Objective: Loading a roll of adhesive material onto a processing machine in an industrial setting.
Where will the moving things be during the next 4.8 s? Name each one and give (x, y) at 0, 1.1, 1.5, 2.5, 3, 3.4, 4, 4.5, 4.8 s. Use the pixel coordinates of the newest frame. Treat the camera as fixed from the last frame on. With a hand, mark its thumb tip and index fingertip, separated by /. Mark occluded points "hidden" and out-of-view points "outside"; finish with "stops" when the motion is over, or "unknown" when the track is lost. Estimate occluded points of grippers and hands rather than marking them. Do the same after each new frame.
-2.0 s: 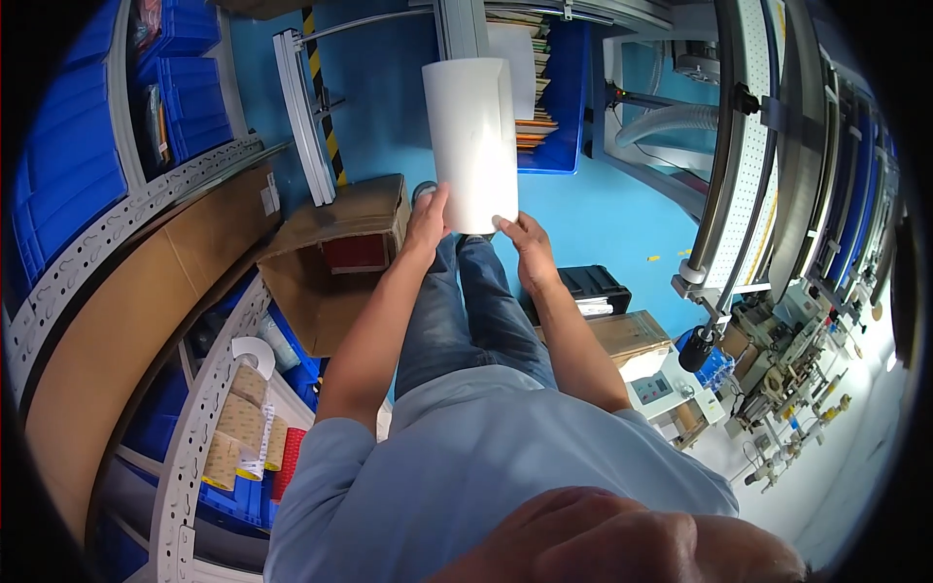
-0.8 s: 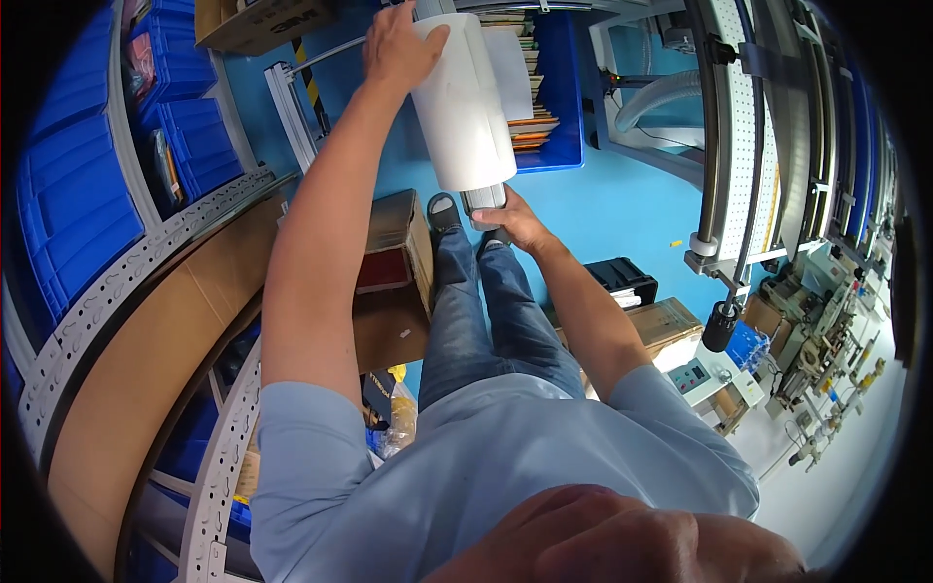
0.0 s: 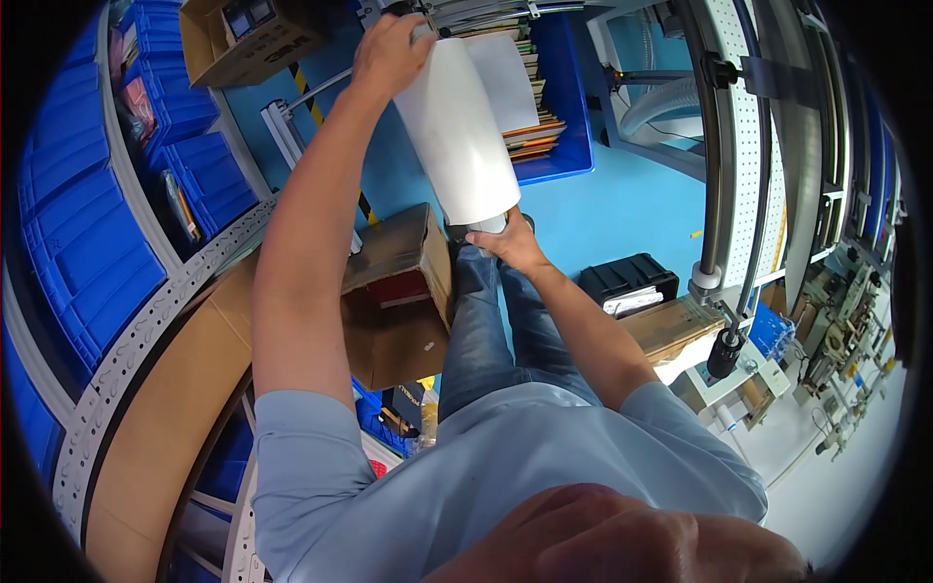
left hand: (437, 42)/(422, 18) (436, 31)/(439, 26) (452, 28)/(450, 23) (514, 203)/(488, 190) (514, 221)/(503, 204) (509, 198)/(489, 186) (496, 202)/(476, 196) (500, 197)/(481, 194) (506, 198)/(491, 196)
right hand: (470, 238)/(496, 200) (474, 224)/(491, 195) (483, 223)/(497, 197) (485, 251)/(510, 213) (480, 251)/(501, 214) (480, 241)/(513, 209) (474, 254)/(480, 225) (476, 239)/(508, 205) (484, 254)/(481, 230)

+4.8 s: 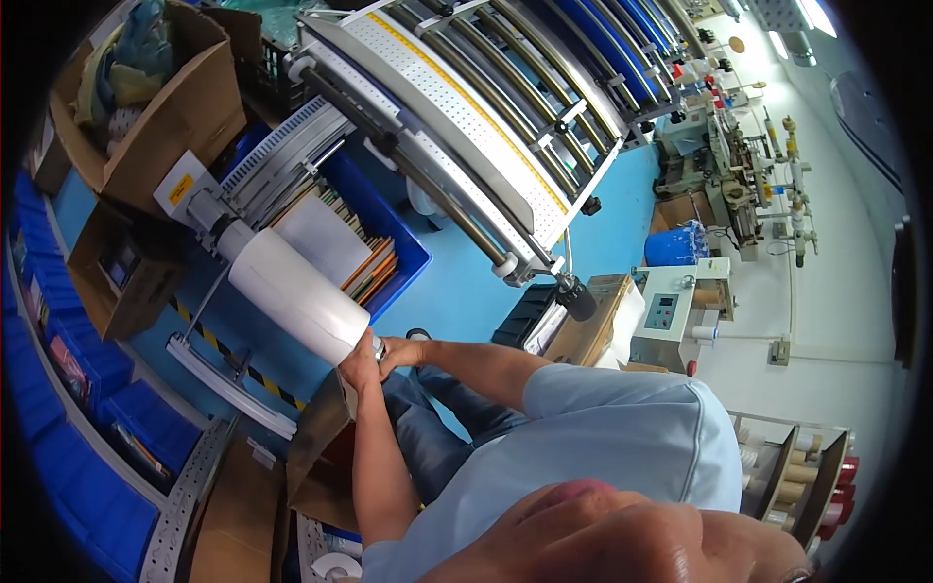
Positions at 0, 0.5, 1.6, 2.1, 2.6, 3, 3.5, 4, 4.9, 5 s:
right hand: (376, 378)/(364, 362) (378, 372)/(367, 355) (385, 370)/(372, 366) (380, 372)/(369, 365) (372, 379)/(380, 341) (377, 382)/(371, 355) (371, 381)/(374, 347) (369, 377)/(374, 342) (384, 373)/(372, 363) (385, 373)/(372, 364)

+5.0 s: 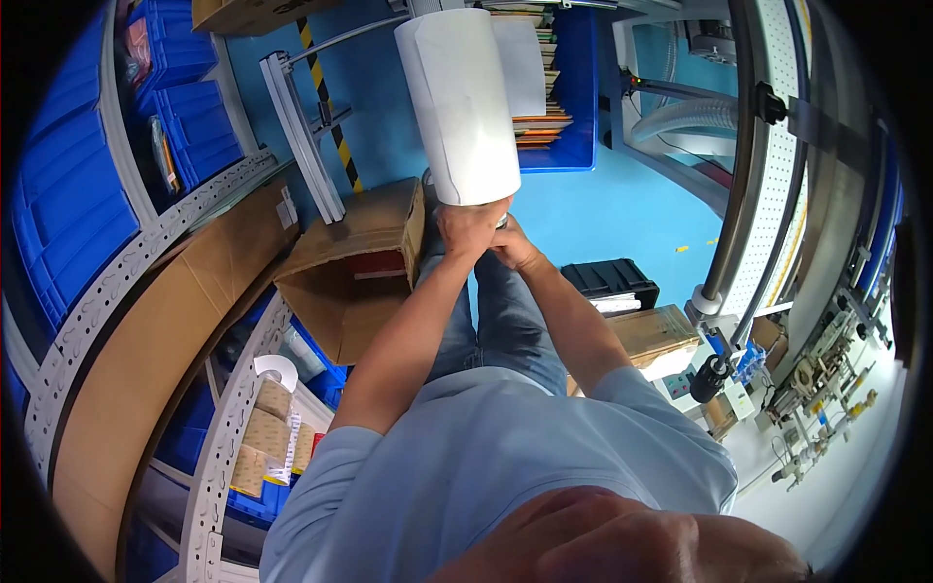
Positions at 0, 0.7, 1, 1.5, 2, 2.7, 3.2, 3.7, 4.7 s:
white roll of adhesive material: (458, 106) (450, 100) (450, 99) (448, 99) (451, 99) (472, 100) (469, 103) (440, 91) (411, 82)
small piece of clear tape: hidden hidden hidden hidden (481, 99) (577, 259) (614, 343) (712, 291) (734, 221)
left hand: (507, 193)/(484, 185) (488, 149)/(416, 125) (489, 150)/(417, 127) (489, 152)/(416, 127) (490, 150)/(417, 125) (514, 149)/(443, 126) (486, 133)/(435, 120) (457, 111)/(399, 103) (425, 113)/(370, 118)
right hand: (480, 238)/(474, 218) (471, 112)/(484, 84) (475, 105)/(482, 97) (479, 110)/(487, 95) (482, 102)/(486, 98) (376, 170)/(382, 164) (615, 341)/(619, 340) (710, 299)/(712, 303) (731, 214)/(738, 227)

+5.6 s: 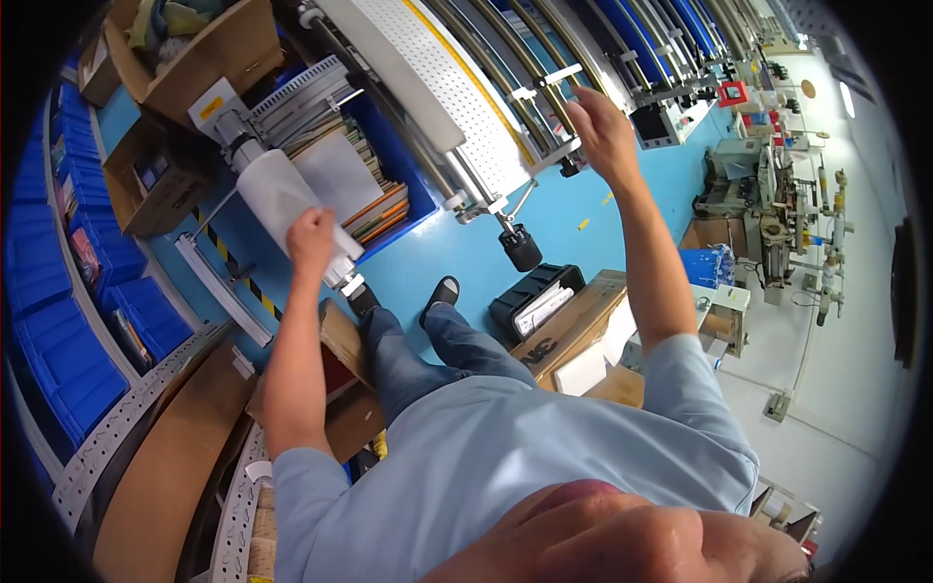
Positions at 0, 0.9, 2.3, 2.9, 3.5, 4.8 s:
left hand: (328, 206)/(322, 224) (394, 147)/(388, 166) (403, 120)/(378, 98) (397, 122)/(385, 91) (415, 128)/(392, 90) (302, 255)/(312, 256)
right hand: (572, 110)/(579, 100) (562, 131)/(551, 122) (455, 113)/(442, 114) (459, 113)/(447, 113) (456, 112)/(446, 112) (506, 90)/(503, 86)

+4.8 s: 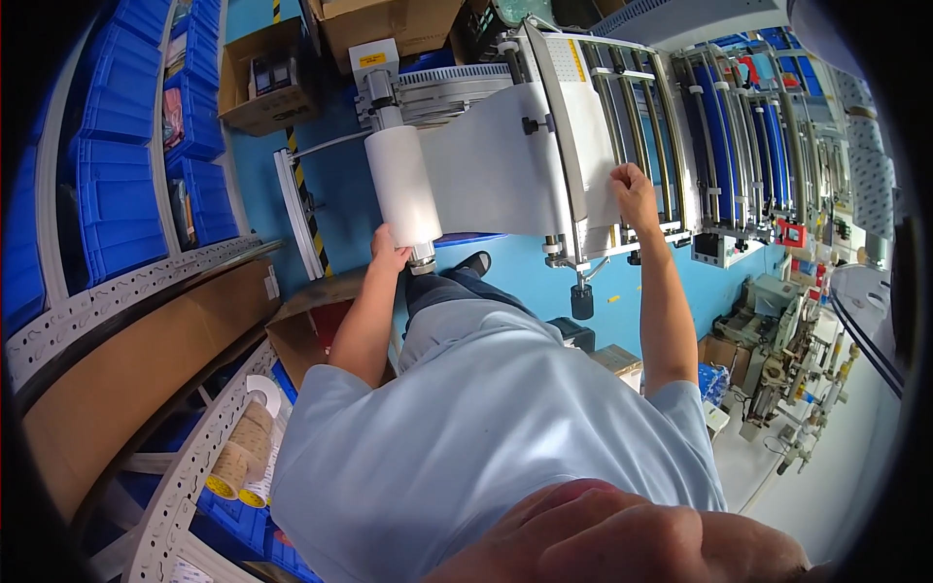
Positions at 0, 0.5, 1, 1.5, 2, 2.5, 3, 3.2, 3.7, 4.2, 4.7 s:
white roll of adhesive material: (402, 187) (403, 187) (404, 185) (404, 186) (403, 184) (420, 177) (442, 175) (467, 179) hidden hidden hidden
left hand: (388, 222)/(393, 226) (388, 227)/(390, 230) (379, 223)/(387, 228) (370, 225)/(387, 232) (384, 215)/(394, 211) (600, 193)/(600, 157) (619, 183)/(620, 138) (621, 177)/(620, 134) (624, 169)/(625, 134) (628, 169)/(625, 131) (627, 177)/(628, 140)
right hand: (616, 179)/(614, 173) (594, 183)/(593, 179) (590, 182)/(591, 179) (585, 179)/(584, 176) (595, 173)/(589, 166) (646, 168)/(644, 161) (676, 163)/(674, 158) (676, 167)/(674, 162) (674, 166)/(671, 165) (680, 190)/(676, 182) (651, 73)/(644, 71)

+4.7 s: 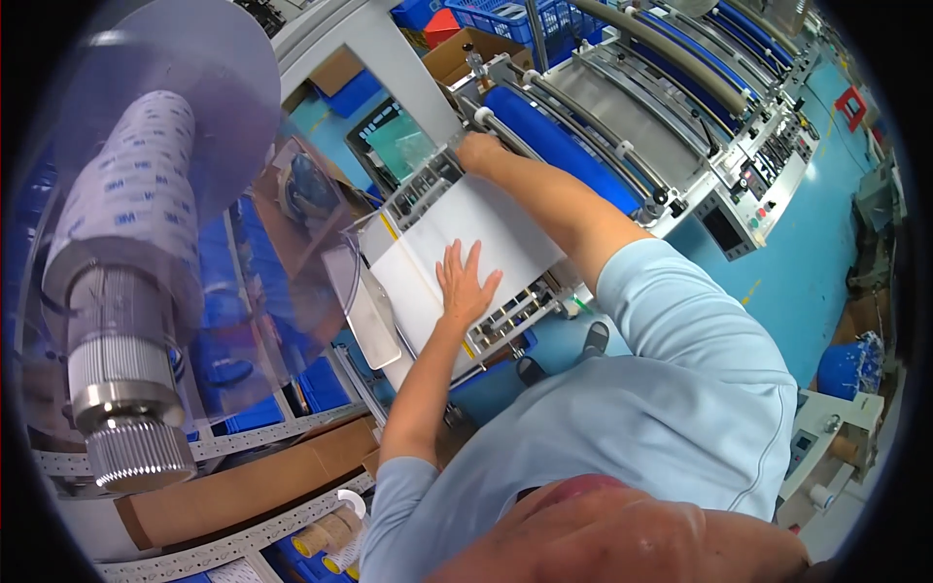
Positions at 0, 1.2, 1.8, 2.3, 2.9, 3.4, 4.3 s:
left hand: (498, 273)/(476, 242) (492, 267)/(472, 237) (501, 263)/(481, 234) (517, 248)/(497, 217) (522, 248)/(507, 209) (528, 227)/(519, 197) (539, 239)/(524, 205)
right hand: (467, 157)/(469, 158) (554, 255)/(544, 245) (512, 228)/(519, 212) (512, 227)/(519, 198) (509, 230)/(514, 209) (520, 267)/(534, 234) (648, 147)/(649, 142)

